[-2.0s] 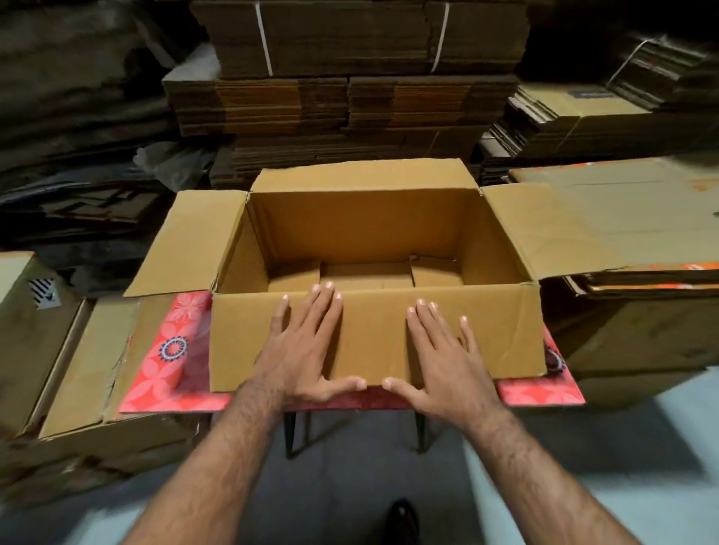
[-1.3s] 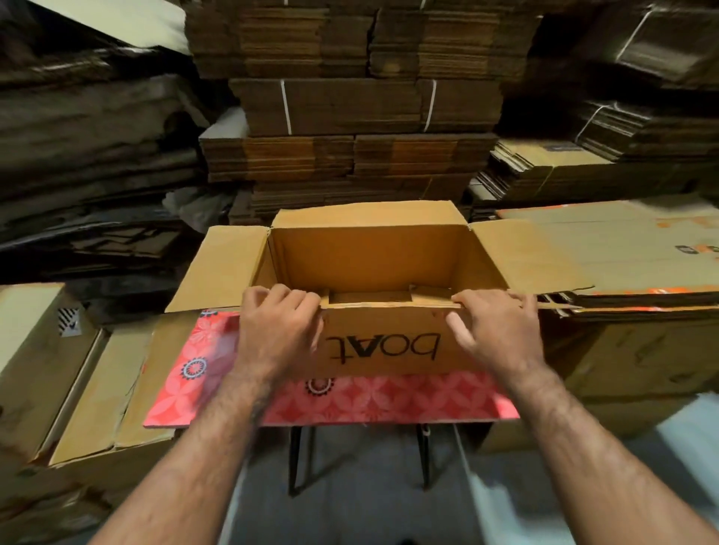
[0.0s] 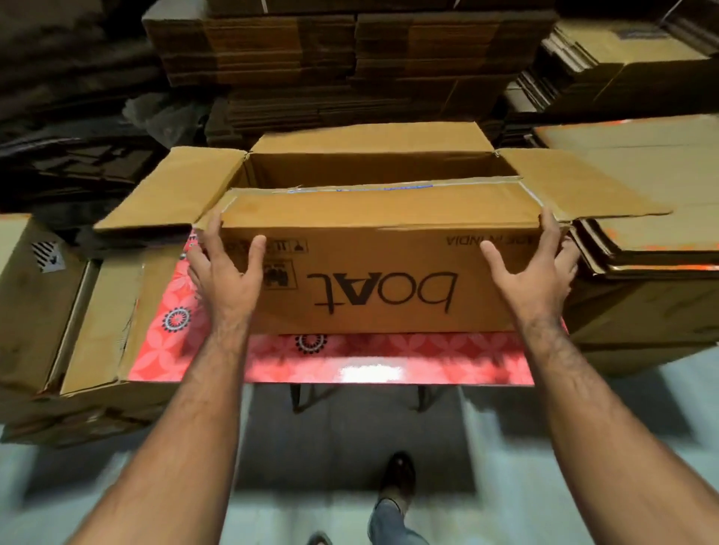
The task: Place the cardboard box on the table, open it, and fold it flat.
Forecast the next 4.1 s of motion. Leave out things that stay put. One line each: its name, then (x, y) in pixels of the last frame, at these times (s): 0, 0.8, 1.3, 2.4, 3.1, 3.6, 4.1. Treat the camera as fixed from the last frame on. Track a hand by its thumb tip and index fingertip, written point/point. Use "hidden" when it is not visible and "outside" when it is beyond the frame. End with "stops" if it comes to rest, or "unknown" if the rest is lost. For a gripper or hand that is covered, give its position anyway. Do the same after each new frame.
brown boAt cardboard box: (380, 236) (382, 208) (384, 235) (379, 214) (368, 231) (383, 220) (383, 218)
left hand: (260, 237)/(214, 211) (284, 159)/(253, 131) (286, 169)/(262, 162) (333, 285)/(342, 196) (294, 191)/(281, 175) (357, 204)/(344, 171) (364, 199)/(349, 177)
right hand: (485, 245)/(547, 209) (464, 154)/(506, 120) (460, 171)/(496, 151) (410, 273)/(431, 187) (465, 195)/(477, 182) (414, 189)/(432, 156) (452, 222)/(446, 161)

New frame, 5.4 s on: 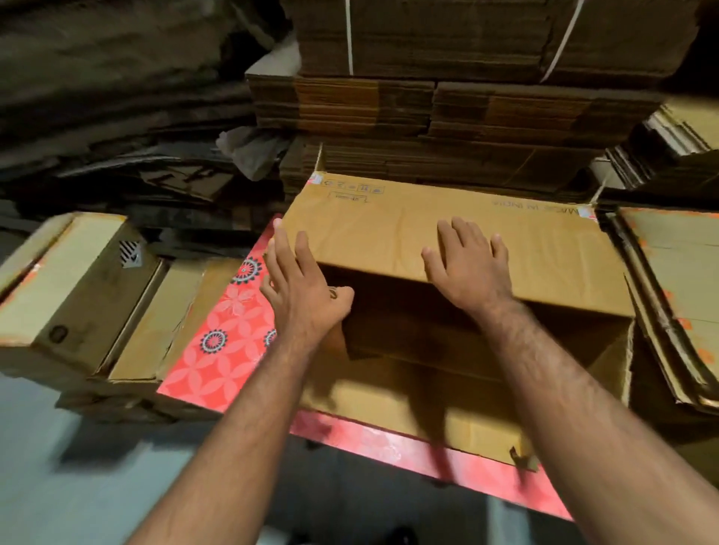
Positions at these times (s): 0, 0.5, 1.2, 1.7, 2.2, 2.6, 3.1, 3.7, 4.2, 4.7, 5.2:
brown boAt cardboard box: (444, 303) (334, 292) (265, 297) (281, 303) (308, 310) (335, 308) (327, 269) (459, 169) outside outside outside
left hand: (342, 298)/(304, 240) (192, 294)/(196, 283) (171, 349)/(171, 351) (149, 359)/(173, 364) (219, 376)/(224, 383) (264, 373)/(252, 381) (266, 297)/(246, 285) (370, 161)/(338, 170) outside outside outside/(711, 363)
right hand: (429, 247)/(445, 220) (337, 248)/(357, 220) (279, 310)/(289, 276) (250, 408)/(267, 370) (406, 416)/(413, 426) (408, 402)/(408, 409) (428, 325)/(435, 323) (695, 223)/outside outside outside outside

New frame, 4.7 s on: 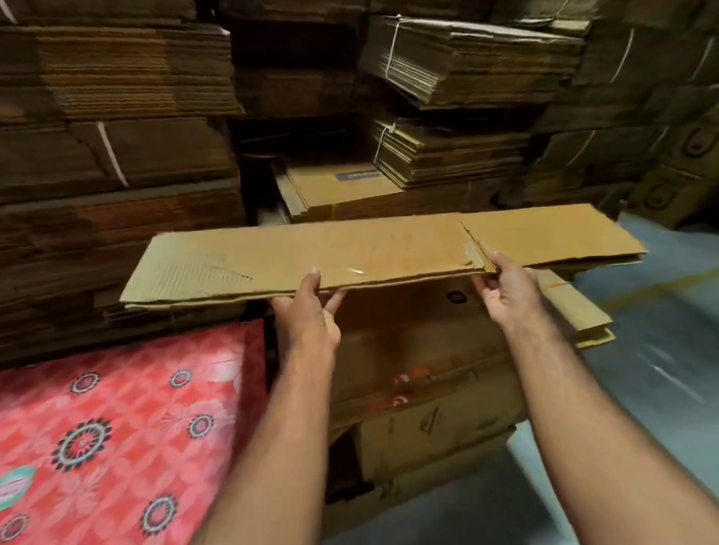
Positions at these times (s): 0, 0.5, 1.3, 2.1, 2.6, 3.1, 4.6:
brown boAt cardboard box: (382, 256) (411, 304) (424, 298) (368, 305) stops
left hand: (324, 275)/(300, 279) (324, 385)/(308, 389) (354, 383)/(346, 399) (59, 487)/(63, 468) outside outside outside
right hand: (488, 256)/(495, 257) (490, 353)/(532, 351) (498, 346)/(541, 340) (139, 448)/(158, 419) outside outside outside

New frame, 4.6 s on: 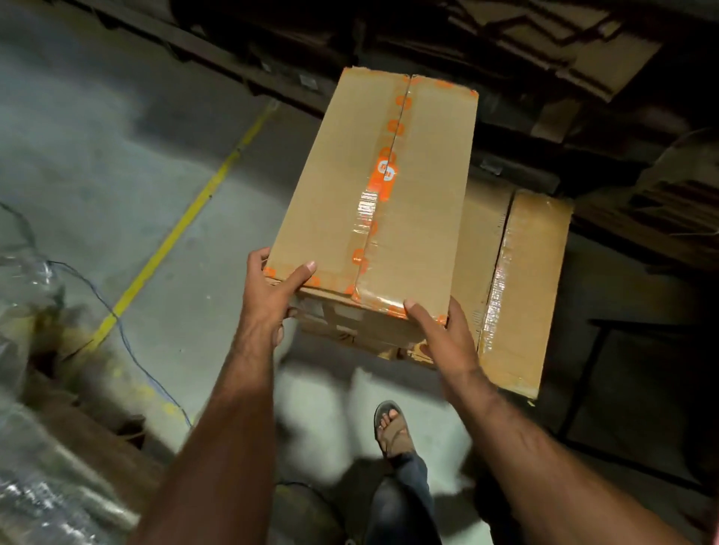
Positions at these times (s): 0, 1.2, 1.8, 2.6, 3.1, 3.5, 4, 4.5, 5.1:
Mi cardboard box with orange tape: (380, 202) outside outside outside outside outside outside outside hidden

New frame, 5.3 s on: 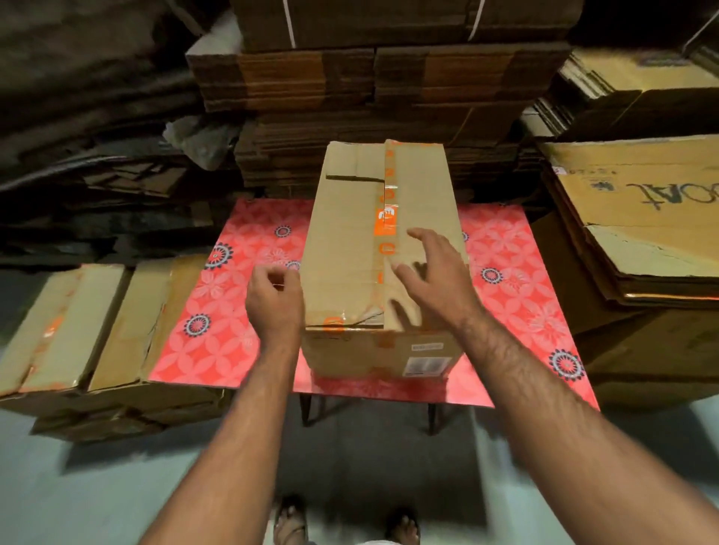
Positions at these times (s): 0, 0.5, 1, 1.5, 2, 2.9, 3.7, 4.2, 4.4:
Mi cardboard box with orange tape: (382, 253) (386, 244) (366, 233) (356, 241) (349, 241) (394, 256) (416, 253) (402, 251) (380, 246)
left hand: (288, 272)/(287, 274) (347, 229)/(324, 219) (340, 204)/(317, 191) (388, 220)/(386, 185) (300, 234)/(271, 210) (318, 250)/(276, 232) (289, 212)/(286, 210) (245, 193)/(241, 198) (202, 172)/(200, 183)
right hand: (396, 263)/(409, 231) (423, 225)/(455, 217) (398, 211)/(440, 213) (315, 254)/(344, 276) (342, 233)/(367, 213) (330, 233)/(345, 211) (342, 205)/(353, 201) (348, 182)/(358, 196) (346, 177)/(354, 191)

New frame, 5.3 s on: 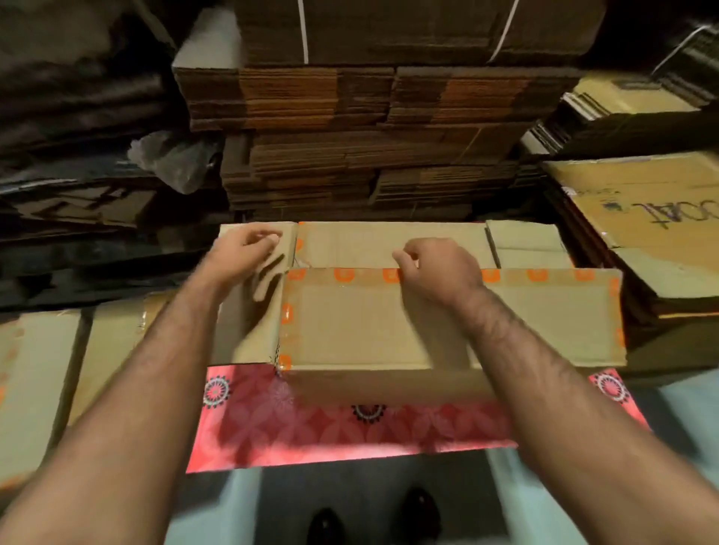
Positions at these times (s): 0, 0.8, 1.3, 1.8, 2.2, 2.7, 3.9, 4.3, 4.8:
Mi cardboard box with orange tape: (433, 309) (422, 343) (414, 330) (430, 333) (448, 326) (431, 317) (491, 340) (498, 374) (480, 342)
left hand: (276, 238)/(283, 233) (285, 310)/(302, 252) (430, 323)/(400, 274) (423, 327)/(392, 282) (420, 321)/(389, 267) (417, 326)/(388, 280) (517, 382)/(461, 363) (435, 398)/(440, 389) (314, 366)/(236, 333)
right hand: (397, 252)/(406, 260) (397, 419)/(426, 353) (456, 334)/(493, 301) (562, 319)/(608, 290) (455, 323)/(466, 271) (425, 225)/(442, 170) (512, 499)/(489, 377) (576, 394)/(578, 376) (614, 355)/(708, 337)

